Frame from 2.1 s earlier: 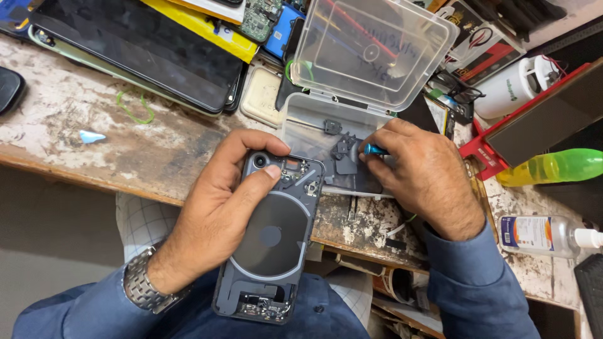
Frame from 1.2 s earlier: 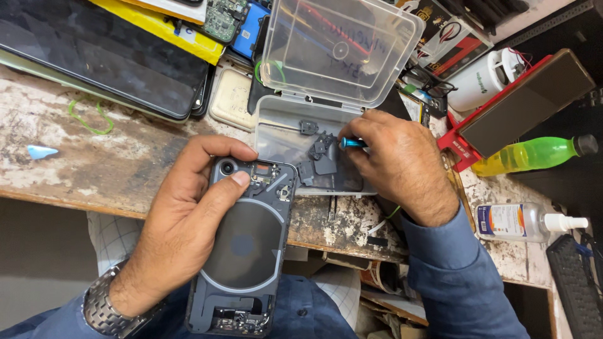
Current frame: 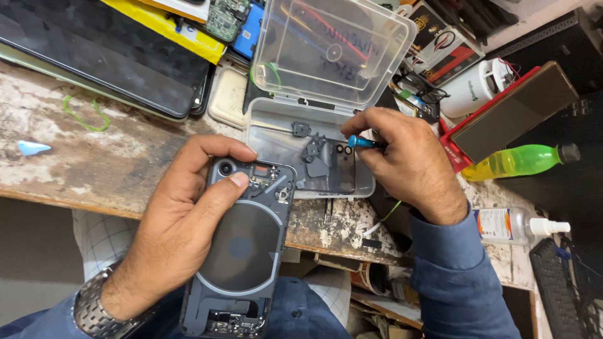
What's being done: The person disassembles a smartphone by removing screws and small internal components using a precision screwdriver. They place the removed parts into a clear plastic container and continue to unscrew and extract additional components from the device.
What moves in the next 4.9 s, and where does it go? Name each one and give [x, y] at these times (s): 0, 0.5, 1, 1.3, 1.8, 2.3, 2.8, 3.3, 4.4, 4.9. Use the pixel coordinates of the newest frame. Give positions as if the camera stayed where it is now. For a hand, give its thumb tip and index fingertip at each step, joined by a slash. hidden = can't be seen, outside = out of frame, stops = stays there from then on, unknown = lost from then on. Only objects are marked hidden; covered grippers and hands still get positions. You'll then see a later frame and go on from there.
opened dark smartphone: [239, 249] [239, 251] [236, 252] [238, 250] [223, 243] [239, 246] [239, 238] [229, 227] [232, 223] [233, 229]
blue precision screwdriver: [367, 143] [342, 149] [343, 150] [340, 150] [328, 165] [354, 163] [356, 256] [325, 265] [345, 257] [323, 267]
small silver metal bracket: hidden hidden hidden hidden hidden hidden [320, 225] [294, 241] [298, 249] hidden
left hand: [240, 180]/[249, 155] [235, 183]/[243, 157] [236, 184]/[243, 159] [236, 182]/[243, 156] [219, 168]/[226, 142] [235, 179]/[244, 156] [226, 171]/[235, 147] [203, 162]/[212, 139] [265, 209]/[225, 134] [260, 197]/[222, 137]
right hand: [361, 149]/[351, 128] [334, 159]/[333, 132] [340, 159]/[336, 134] [336, 160]/[336, 133] [335, 165]/[330, 148] [342, 161]/[358, 146] [327, 231]/[362, 223] [300, 250]/[287, 191] [305, 259]/[289, 209] [317, 255]/[285, 196]

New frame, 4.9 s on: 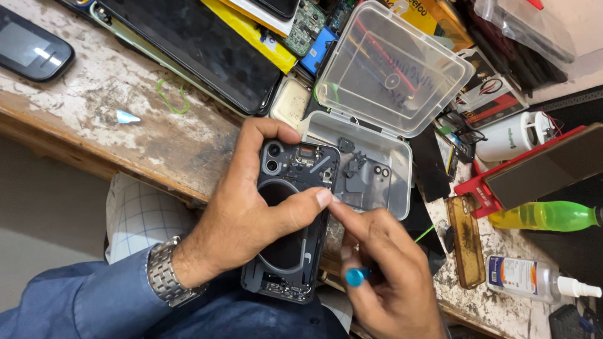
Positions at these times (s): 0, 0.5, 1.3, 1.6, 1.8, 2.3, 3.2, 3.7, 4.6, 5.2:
opened dark smartphone: [290, 221] [293, 222] [293, 241] [295, 246] [294, 247] [296, 245] [298, 246] [301, 245] [309, 260] [314, 260]
blue precision screwdriver: [360, 275] [330, 267] [387, 235] [385, 240] [379, 240] [363, 242] [371, 238] [376, 236] [375, 233] [374, 231]
small silver metal bracket: hidden hidden [358, 203] hidden hidden hidden [345, 214] [358, 219] hidden hidden
left hand: [321, 197]/[295, 137] [322, 204]/[312, 150] [336, 214]/[326, 165] [351, 233]/[336, 170] [351, 233]/[337, 173] [353, 234]/[334, 167] [351, 236]/[336, 170] [353, 238]/[338, 169] [358, 264]/[342, 176] [358, 265]/[345, 180]
right hand: [352, 264]/[335, 202] [346, 258]/[325, 199] [361, 211]/[396, 188] [358, 217]/[395, 201] [355, 220]/[392, 202] [342, 218]/[371, 206] [345, 225]/[364, 200] [352, 225]/[379, 207] [344, 235]/[381, 218] [356, 237]/[376, 207]

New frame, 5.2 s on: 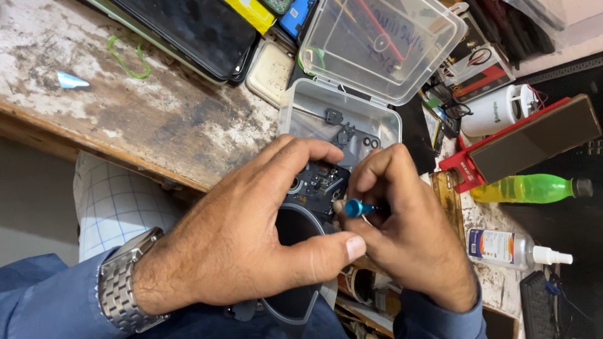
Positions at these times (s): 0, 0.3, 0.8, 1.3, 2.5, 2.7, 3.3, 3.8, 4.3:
opened dark smartphone: [296, 245] [286, 243] [285, 250] [290, 251] [280, 250] [280, 251] [284, 253] stops
blue precision screwdriver: [364, 208] [377, 192] [363, 249] [358, 236] [379, 247] [376, 246] [355, 233] [348, 230] [354, 234]
left hand: [346, 249]/[331, 153] [330, 227]/[317, 155] [315, 246]/[314, 165] [317, 251]/[323, 172] [308, 250]/[301, 193] [312, 251]/[302, 196] [320, 262]/[307, 195] [324, 266]/[309, 195] [326, 269]/[310, 190]
right hand: [343, 215]/[366, 182] [348, 211]/[356, 187] [327, 234]/[353, 173] [323, 220]/[332, 179] [371, 247]/[415, 234] [366, 247]/[407, 237] [374, 267]/[378, 249] [358, 259]/[362, 232] [364, 260]/[375, 231]

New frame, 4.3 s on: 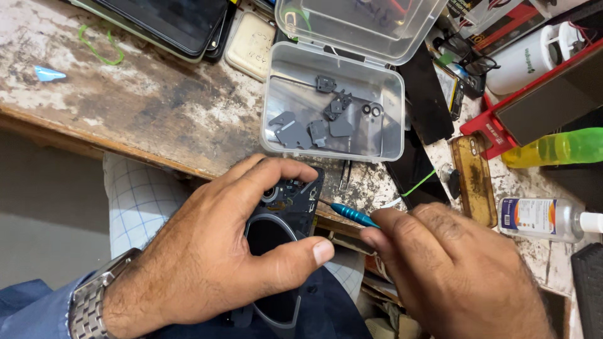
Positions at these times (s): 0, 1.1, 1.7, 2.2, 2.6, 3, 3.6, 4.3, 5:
opened dark smartphone: [280, 243] [278, 243] [280, 242] [294, 242] [297, 244] [299, 242] [293, 240] [288, 238] [287, 237]
blue precision screwdriver: [358, 217] [360, 216] [370, 214] [377, 225] [356, 217] [361, 219] [359, 224] [352, 231] [358, 218]
left hand: [320, 253]/[307, 174] [319, 254]/[308, 172] [302, 243]/[305, 172] [302, 237]/[319, 176] [315, 262]/[328, 183] [311, 255]/[326, 181] [295, 250]/[294, 142] [323, 270]/[274, 124] [309, 273]/[292, 130]
right hand: [370, 243]/[380, 213] [374, 245]/[380, 216] [400, 243]/[405, 227] [343, 226]/[354, 178] [331, 219]/[339, 185] [334, 224]/[339, 181] [332, 232]/[336, 183] [312, 257]/[333, 177] [339, 219]/[334, 182]

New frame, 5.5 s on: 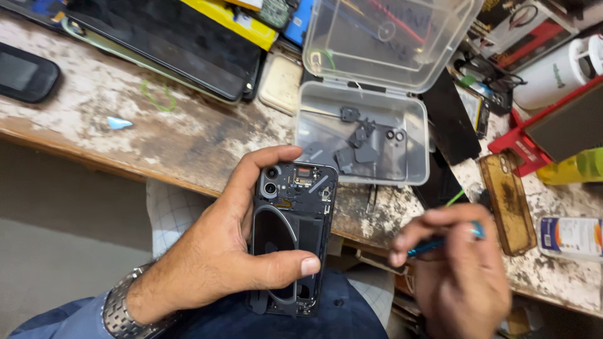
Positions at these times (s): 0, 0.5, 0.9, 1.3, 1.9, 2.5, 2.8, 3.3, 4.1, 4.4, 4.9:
opened dark smartphone: [291, 239] [259, 215] [257, 211] [256, 202] [263, 200] [260, 203] [253, 202] [249, 201] [257, 200] [254, 204] [253, 206]
blue precision screwdriver: [433, 244] [482, 234] [498, 241] [469, 246] [445, 173] [382, 138] [379, 140] [390, 135] [402, 130] [400, 131] [411, 169]
left hand: [305, 261]/[297, 150] [275, 233]/[254, 125] [261, 220]/[247, 117] [259, 214]/[239, 110] [270, 213]/[259, 102] [267, 216]/[255, 101] [260, 214]/[251, 103] [258, 216]/[248, 102] [264, 215]/[255, 103] [262, 218]/[253, 104] [262, 218]/[253, 109]
right hand: [469, 228]/[436, 220] [532, 223]/[482, 228] [494, 227]/[471, 219] [431, 227]/[427, 214] [413, 167]/[407, 147] [365, 149]/[360, 131] [369, 151]/[364, 133] [377, 143]/[373, 126] [384, 133]/[382, 127] [380, 134]/[381, 123] [419, 151]/[411, 143]

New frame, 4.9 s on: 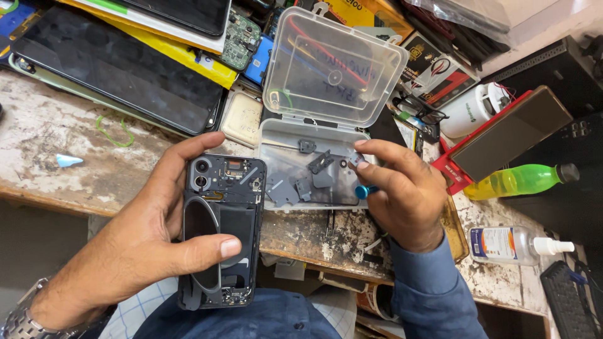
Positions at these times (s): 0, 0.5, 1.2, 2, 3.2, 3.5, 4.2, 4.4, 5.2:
opened dark smartphone: [221, 232] [225, 228] [225, 228] [226, 230] [222, 236] [224, 237] [227, 236] [226, 236] [225, 244]
blue precision screwdriver: [367, 190] [380, 193] [321, 172] [318, 174] [303, 190] [297, 186] [296, 191] [305, 183] [304, 219]
tiny black plastic piece: [352, 166] [344, 170] [290, 175] [284, 183] hidden hidden hidden hidden [269, 201]
left hand: [231, 243]/[221, 140] [233, 244]/[222, 137] [243, 254]/[224, 136] [245, 257]/[228, 138] [230, 251]/[224, 146] [234, 250]/[226, 146] [235, 248]/[224, 144] [235, 249]/[223, 145] [242, 261]/[237, 148]
right hand: [374, 174]/[365, 167] [351, 174]/[364, 161] [295, 181]/[284, 168] [296, 186]/[294, 176] [302, 207]/[285, 192] [297, 205]/[288, 183] [298, 203]/[290, 186] [306, 196]/[290, 180] [288, 203]/[277, 202]

